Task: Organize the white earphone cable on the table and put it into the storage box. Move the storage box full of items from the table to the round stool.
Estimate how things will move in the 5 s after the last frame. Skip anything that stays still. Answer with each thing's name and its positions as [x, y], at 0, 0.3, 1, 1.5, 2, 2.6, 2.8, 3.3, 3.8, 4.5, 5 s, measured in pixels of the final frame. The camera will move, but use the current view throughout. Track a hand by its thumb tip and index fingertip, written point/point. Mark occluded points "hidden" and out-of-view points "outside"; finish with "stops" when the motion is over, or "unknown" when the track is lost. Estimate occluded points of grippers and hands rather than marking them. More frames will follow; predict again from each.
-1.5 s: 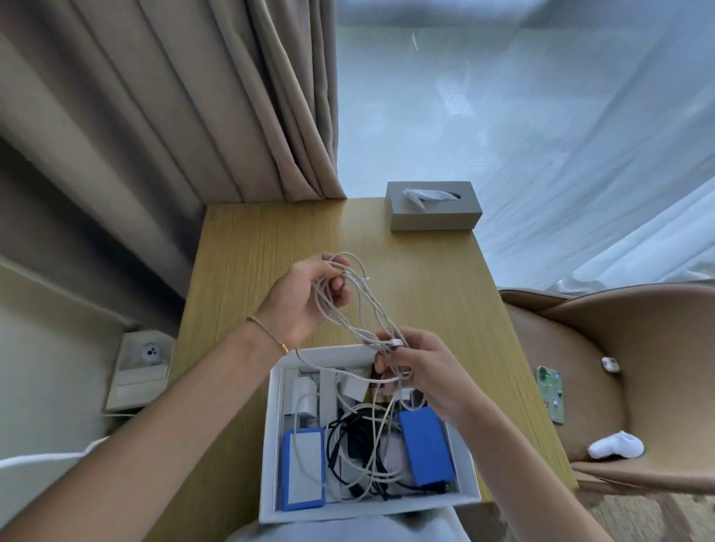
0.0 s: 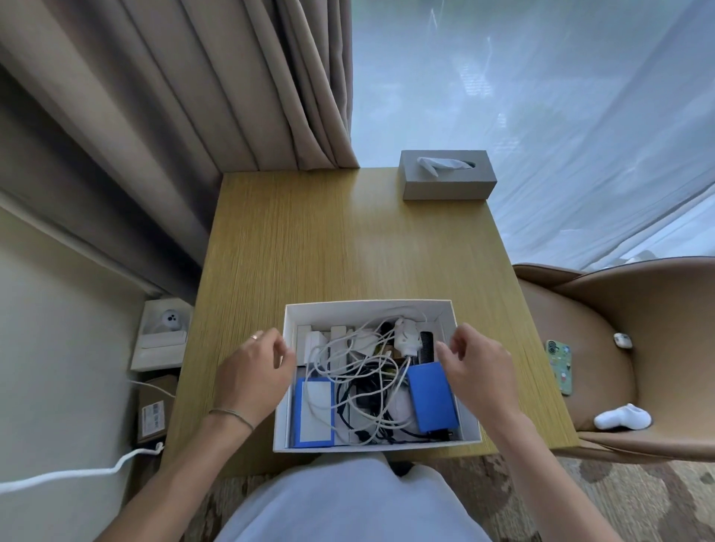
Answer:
white earphone cable: [360, 371] [360, 371] [359, 362] [370, 395] outside outside hidden hidden hidden hidden hidden
white storage box with chargers and cables: [373, 377] [374, 374] [374, 372] [386, 419] outside outside hidden hidden hidden hidden hidden
left hand: [289, 345]/[281, 359] [295, 365]/[275, 394] [280, 349]/[267, 376] [306, 346]/[278, 372] [400, 464]/[362, 479] outside outside unknown
right hand: [439, 343]/[453, 358] [445, 353]/[468, 376] [461, 360]/[478, 388] [501, 450]/[506, 493] outside unknown

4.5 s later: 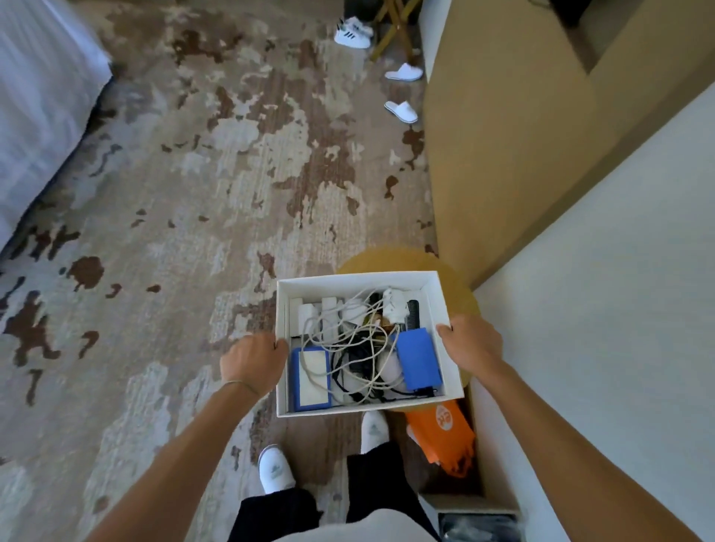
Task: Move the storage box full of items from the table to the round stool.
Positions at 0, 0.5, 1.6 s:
white earphone cable: [349, 339] [390, 298] [394, 301]
white storage box with chargers and cables: [365, 342] [402, 305] [404, 305]
left hand: [275, 338]/[272, 361] [335, 304]/[330, 320] [347, 300]/[340, 314]
right hand: [443, 321]/[453, 342] [459, 291]/[471, 304] [455, 300]/[465, 308]

